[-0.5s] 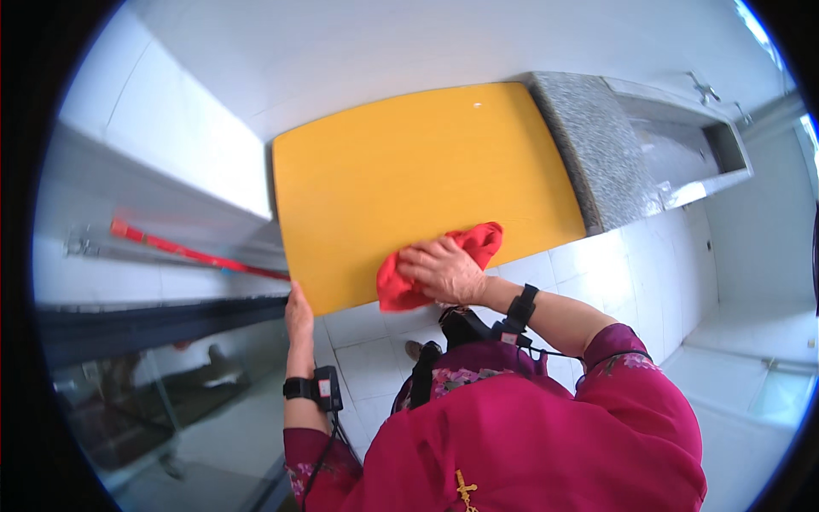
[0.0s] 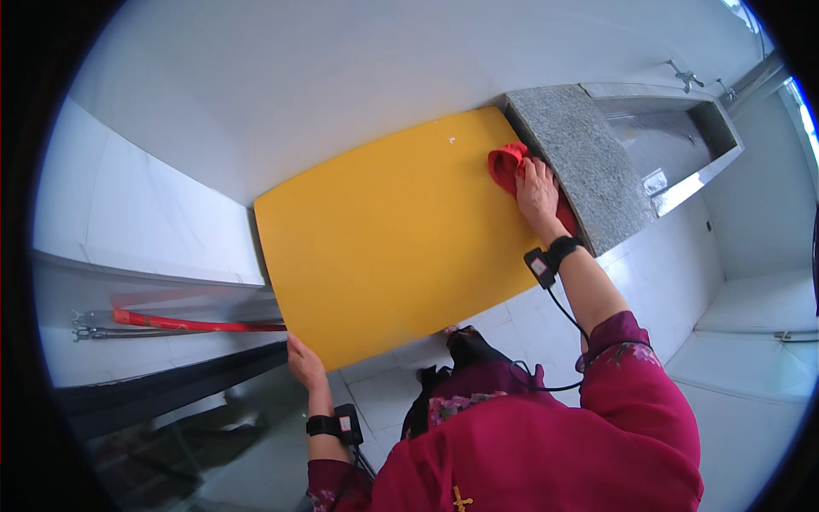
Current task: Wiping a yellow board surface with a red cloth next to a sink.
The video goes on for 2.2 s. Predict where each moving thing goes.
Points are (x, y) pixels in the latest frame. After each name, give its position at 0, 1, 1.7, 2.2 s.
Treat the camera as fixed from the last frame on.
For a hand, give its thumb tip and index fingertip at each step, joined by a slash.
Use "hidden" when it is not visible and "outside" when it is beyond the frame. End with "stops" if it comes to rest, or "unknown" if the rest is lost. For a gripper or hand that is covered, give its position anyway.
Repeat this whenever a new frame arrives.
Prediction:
red cloth: (527, 183) (299, 242) (497, 162) (429, 307)
right hand: (516, 177)/(525, 160) (284, 266)/(273, 250) (473, 159)/(483, 146) (426, 331)/(402, 317)

